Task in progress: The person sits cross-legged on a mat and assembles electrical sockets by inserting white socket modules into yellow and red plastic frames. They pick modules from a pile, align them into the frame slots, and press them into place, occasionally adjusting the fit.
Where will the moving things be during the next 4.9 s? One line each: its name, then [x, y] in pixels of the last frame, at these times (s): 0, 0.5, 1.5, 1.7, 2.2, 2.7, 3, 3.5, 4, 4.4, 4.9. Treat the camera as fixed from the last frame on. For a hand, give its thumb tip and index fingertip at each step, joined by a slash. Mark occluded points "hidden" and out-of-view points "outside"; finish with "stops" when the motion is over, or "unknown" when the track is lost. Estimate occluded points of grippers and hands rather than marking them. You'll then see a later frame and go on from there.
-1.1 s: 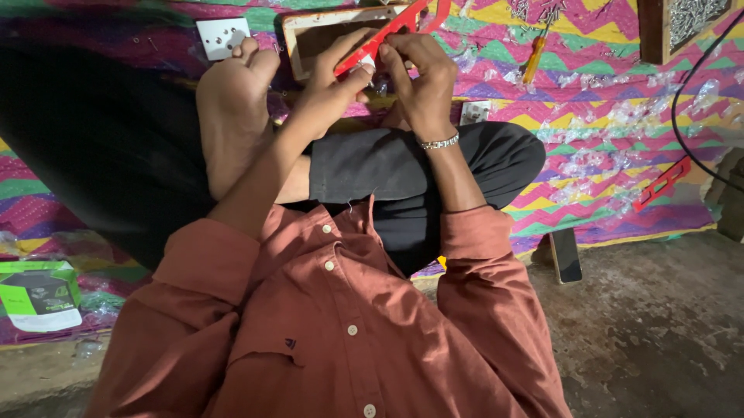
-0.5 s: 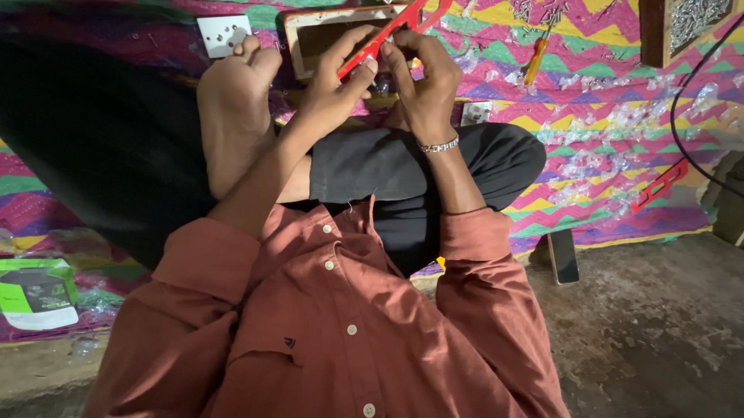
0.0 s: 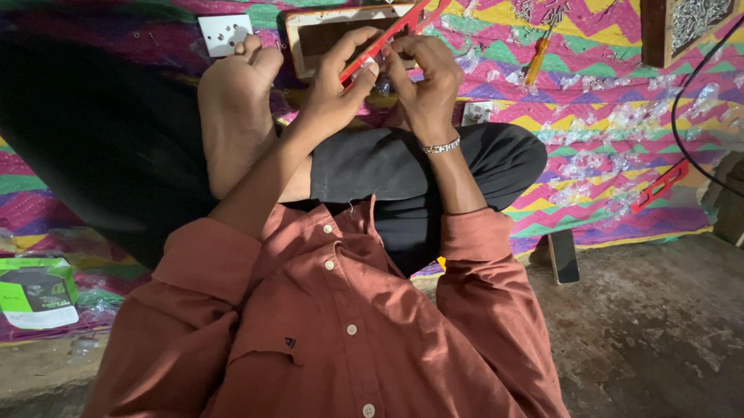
right hand: [388, 52]/[395, 50] [396, 43]/[399, 46] [388, 50]/[393, 37] [389, 49]/[394, 39] [393, 44]/[397, 41] [388, 50]/[396, 48] [389, 49]/[396, 47] [390, 44]/[396, 47] [394, 44]/[396, 47] [399, 43]/[407, 29] [401, 44]/[410, 33]

